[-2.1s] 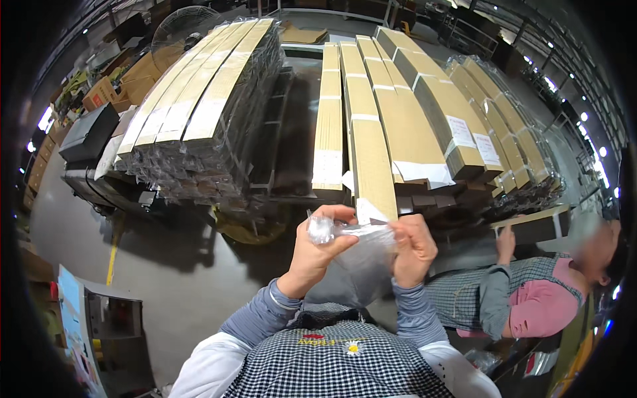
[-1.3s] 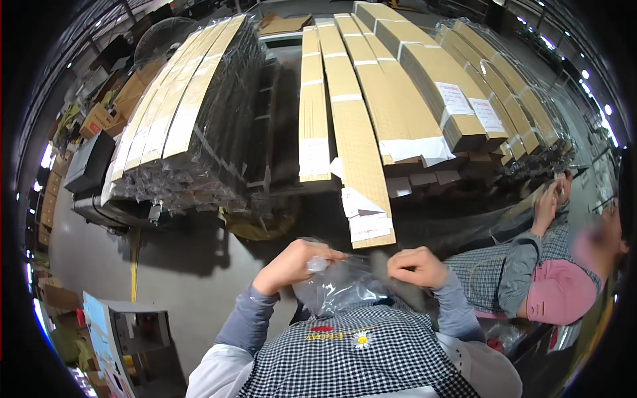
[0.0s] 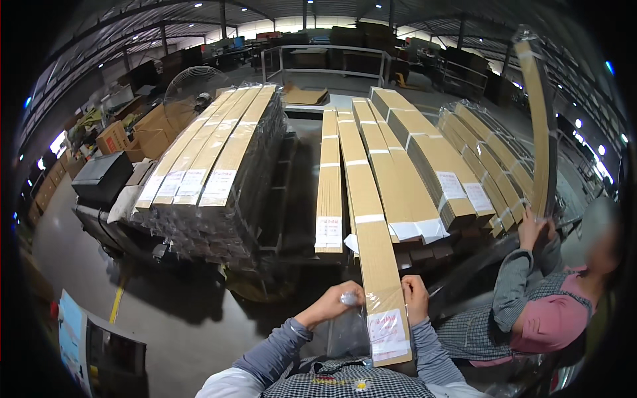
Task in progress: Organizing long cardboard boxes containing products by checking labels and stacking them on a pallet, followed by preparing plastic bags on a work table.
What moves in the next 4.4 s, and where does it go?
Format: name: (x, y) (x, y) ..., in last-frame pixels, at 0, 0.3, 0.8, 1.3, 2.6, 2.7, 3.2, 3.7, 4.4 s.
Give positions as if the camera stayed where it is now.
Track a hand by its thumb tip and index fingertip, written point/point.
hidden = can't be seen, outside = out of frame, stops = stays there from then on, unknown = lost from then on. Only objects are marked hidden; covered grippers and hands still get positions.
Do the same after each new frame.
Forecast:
long strapped cardboard bundle: (367, 214) (366, 217) (363, 197) (394, 284) (266, 227) (274, 183) (278, 142) (269, 172) (275, 182)
long strapped cardboard bundle: (329, 179) (329, 179) (329, 179) (329, 179) (329, 179) (329, 179) (329, 179) (329, 179) (343, 211)
bunch of clear plastic bags: (348, 323) (347, 322) (355, 332) (332, 335) (185, 342) (220, 312) (230, 246) (221, 262) (231, 308)
left hand: (360, 302)/(360, 300) (354, 293)/(355, 291) (361, 296)/(358, 304) (340, 334)/(339, 308) (149, 312)/(154, 256) (206, 270)/(212, 237) (239, 239)/(242, 223) (234, 260)/(242, 248) (210, 271)/(216, 262)
right hand: (405, 284)/(405, 284) (407, 279)/(405, 284) (396, 298)/(395, 308) (379, 309)/(378, 305) (276, 321)/(284, 300) (284, 297)/(299, 278) (281, 174)/(286, 177) (278, 192)/(283, 186) (338, 285)/(347, 261)

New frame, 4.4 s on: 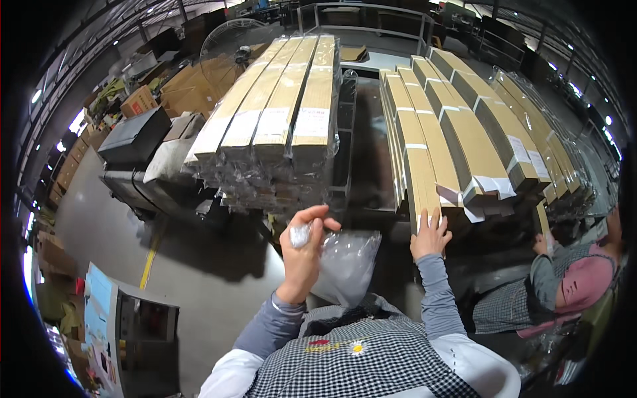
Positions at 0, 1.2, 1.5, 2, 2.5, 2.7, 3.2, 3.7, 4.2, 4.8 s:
long strapped cardboard bundle: (419, 164) (423, 161) (423, 161) (425, 147) (422, 162) (419, 166) (403, 149) (406, 240) (395, 237) (370, 126)
bunch of clear plastic bags: (343, 261) (414, 272) (408, 286) (393, 277) (391, 266) (396, 267) (387, 266) (385, 272) (369, 274) (339, 242)
left hand: (321, 218)/(324, 209) (410, 248)/(405, 260) (391, 271)/(396, 262) (409, 256)/(407, 256) (402, 233)/(401, 239) (401, 230)/(402, 241) (392, 261)/(387, 254) (390, 254)/(385, 230) (383, 256)/(376, 257) (327, 221)/(312, 183)
right hand: (417, 237)/(428, 213) (454, 254)/(447, 271) (454, 276)/(452, 281) (440, 245)/(441, 247) (438, 238)/(438, 237) (433, 237)/(430, 242) (418, 262)/(419, 261) (416, 235)/(413, 228) (396, 262)/(419, 233) (362, 238)/(384, 212)

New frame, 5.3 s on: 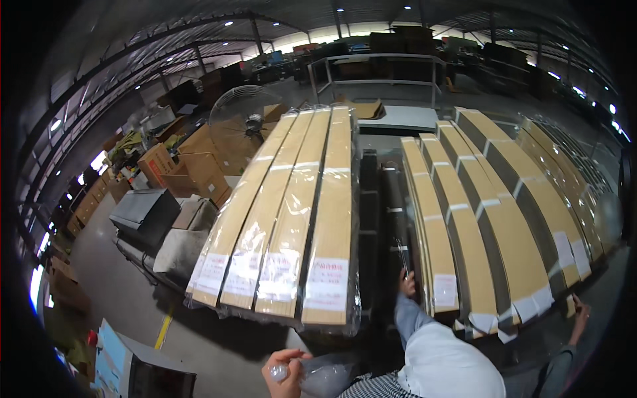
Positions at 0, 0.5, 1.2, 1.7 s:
long strapped cardboard bundle: (396, 224) (372, 232) (404, 266) (404, 266)
long strapped cardboard bundle: (464, 229) (464, 229) (468, 243) (498, 308)
bunch of clear plastic bags: (318, 376) (332, 367) outside outside
left hand: (301, 360)/(300, 350) (338, 353)/(336, 346) outside (437, 383)/(437, 377)
right hand: (397, 272)/(408, 263) (387, 266)/(389, 254) (467, 315)/(474, 295) outside/(467, 382)

